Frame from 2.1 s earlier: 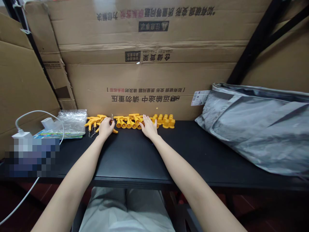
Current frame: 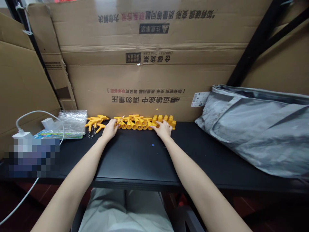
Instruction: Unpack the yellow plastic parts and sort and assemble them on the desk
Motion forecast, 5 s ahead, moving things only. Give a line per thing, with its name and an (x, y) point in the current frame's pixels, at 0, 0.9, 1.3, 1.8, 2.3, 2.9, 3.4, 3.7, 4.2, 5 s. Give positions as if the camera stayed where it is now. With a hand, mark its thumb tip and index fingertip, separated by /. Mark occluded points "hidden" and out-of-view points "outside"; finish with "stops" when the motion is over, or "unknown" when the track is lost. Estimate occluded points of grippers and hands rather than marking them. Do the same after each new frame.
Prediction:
yellow T-handle corkscrew: (117, 125) (118, 125) (120, 125) (120, 126) (124, 126) stops
yellow plastic corkscrew sleeve: (160, 122) (152, 115) (141, 125) (137, 127) (136, 127) (136, 126) stops
right hand: (151, 124)/(155, 122) (151, 119)/(151, 114) (143, 129)/(137, 124) (140, 131)/(135, 125) (138, 131)/(133, 126) (137, 129)/(138, 124) (138, 120)/(142, 130) (135, 128)/(140, 132) (140, 119)/(141, 134) (141, 118)/(140, 128)

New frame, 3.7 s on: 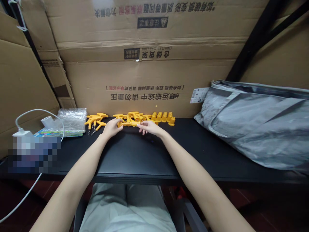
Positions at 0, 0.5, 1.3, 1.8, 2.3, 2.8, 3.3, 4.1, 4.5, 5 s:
yellow T-handle corkscrew: (124, 124) (125, 123) (125, 123) (125, 123) (125, 124) (125, 123) (125, 123) (127, 121) (131, 109) (130, 113)
yellow plastic corkscrew sleeve: (137, 124) (137, 123) (137, 122) (136, 123) (136, 123) (136, 123) (136, 122) (137, 120) (140, 114) (139, 116)
left hand: (121, 126)/(123, 122) (122, 125)/(123, 122) (123, 125)/(124, 121) (124, 125)/(124, 121) (124, 125)/(123, 122) (124, 125)/(123, 121) (125, 125)/(123, 121) (128, 127)/(126, 118) (106, 124)/(105, 120) (103, 125)/(103, 121)
right hand: (135, 125)/(139, 129) (139, 116)/(141, 131) (140, 115)/(140, 125) (137, 123)/(137, 122) (137, 121)/(138, 126) (136, 120)/(140, 126) (137, 125)/(138, 119) (139, 117)/(139, 120) (136, 116)/(137, 111) (131, 122)/(130, 114)

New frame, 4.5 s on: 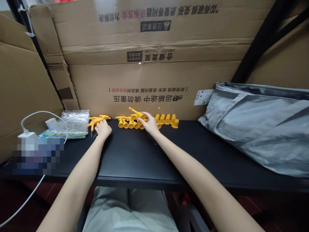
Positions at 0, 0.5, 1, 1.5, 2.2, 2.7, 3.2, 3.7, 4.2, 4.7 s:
yellow T-handle corkscrew: (100, 124) (106, 125) (115, 131) (117, 133) (125, 128) (127, 128) stops
yellow plastic corkscrew sleeve: (175, 124) (175, 124) (175, 122) (175, 126) (154, 120) (143, 127) (142, 127) stops
left hand: (108, 126)/(108, 122) (105, 127)/(106, 123) (114, 128)/(115, 127) (114, 132)/(117, 131) (122, 131)/(123, 129) (123, 131)/(125, 129) (130, 130)/(130, 127) (128, 130)/(128, 127) stops
right hand: (139, 118)/(140, 113) (133, 124)/(132, 116) (168, 118)/(167, 113) (169, 128)/(169, 125) (154, 123)/(149, 118) (144, 129)/(140, 123) (143, 128)/(137, 123) (143, 128)/(136, 124) (141, 131)/(136, 123) (142, 120)/(145, 133)

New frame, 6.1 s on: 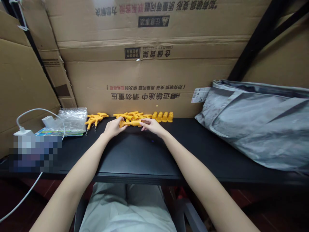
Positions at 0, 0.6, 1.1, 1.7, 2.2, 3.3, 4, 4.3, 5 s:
yellow T-handle corkscrew: (126, 124) (125, 124) (126, 109) (122, 113) (121, 114) (121, 114) hidden hidden hidden
yellow plastic corkscrew sleeve: (136, 123) (136, 123) (137, 112) (130, 116) hidden hidden hidden hidden hidden
yellow T-handle corkscrew: (96, 121) (96, 121) (96, 121) (96, 122) (108, 124) (121, 129) (124, 127) (125, 126) (125, 124)
yellow plastic corkscrew sleeve: hidden hidden hidden hidden (159, 115) hidden (141, 124) (139, 124) (136, 124)
left hand: (126, 126)/(124, 121) (124, 126)/(123, 121) (110, 122)/(105, 115) (104, 126)/(105, 123) (109, 126)/(109, 123) (118, 130)/(118, 128) (121, 130)/(122, 127) (122, 128)/(124, 126) (122, 127)/(124, 123)
right hand: (138, 123)/(138, 121) (138, 123)/(139, 121) (138, 115)/(138, 109) (126, 120)/(123, 118) (151, 113)/(150, 108) unknown

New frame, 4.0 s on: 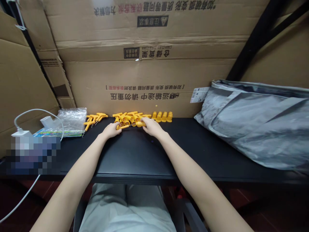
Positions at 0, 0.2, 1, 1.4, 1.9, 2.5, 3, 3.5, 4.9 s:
yellow T-handle corkscrew: (123, 127) (124, 126) (124, 124) (124, 124) (125, 124) (125, 124) (125, 124) (126, 118) (132, 114)
yellow plastic corkscrew sleeve: (141, 124) (138, 124) (135, 124) (135, 124) (136, 124) (135, 123) (136, 123) (138, 117) (143, 116)
left hand: (120, 130)/(121, 127) (122, 129)/(123, 126) (121, 127)/(123, 123) (121, 127)/(122, 123) (122, 126)/(123, 122) (124, 127)/(123, 122) (125, 127)/(123, 123) (127, 125)/(122, 113) (107, 125)/(103, 120)
right hand: (144, 126)/(140, 123) (141, 126)/(137, 123) (136, 120)/(140, 128) (136, 122)/(137, 125) (137, 117)/(140, 129) (137, 123)/(136, 124) (137, 125)/(136, 120) (139, 119)/(141, 114) (145, 125)/(145, 111)

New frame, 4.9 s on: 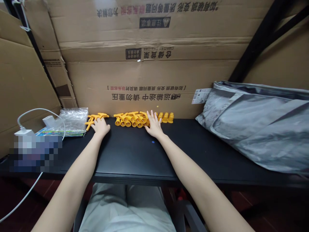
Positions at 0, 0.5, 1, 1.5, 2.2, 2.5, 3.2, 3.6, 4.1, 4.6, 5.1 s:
yellow T-handle corkscrew: (90, 124) (92, 124) (99, 125) (98, 125) (107, 123) (109, 122) (112, 122) (112, 122) (112, 120) (116, 121) (119, 122)
yellow plastic corkscrew sleeve: (166, 118) (166, 118) (166, 118) (166, 118) (166, 118) (165, 118) (161, 116) (163, 115) (156, 111) (144, 118) (136, 123)
left hand: (108, 125)/(105, 120) (102, 125)/(99, 119) (102, 127)/(104, 123) (100, 126)/(100, 123) (109, 120)/(108, 121) (112, 124)/(111, 126) (113, 124)/(112, 126) (113, 124)/(113, 127) (112, 122)/(113, 121) (118, 122)/(119, 119) (119, 124)/(119, 120)

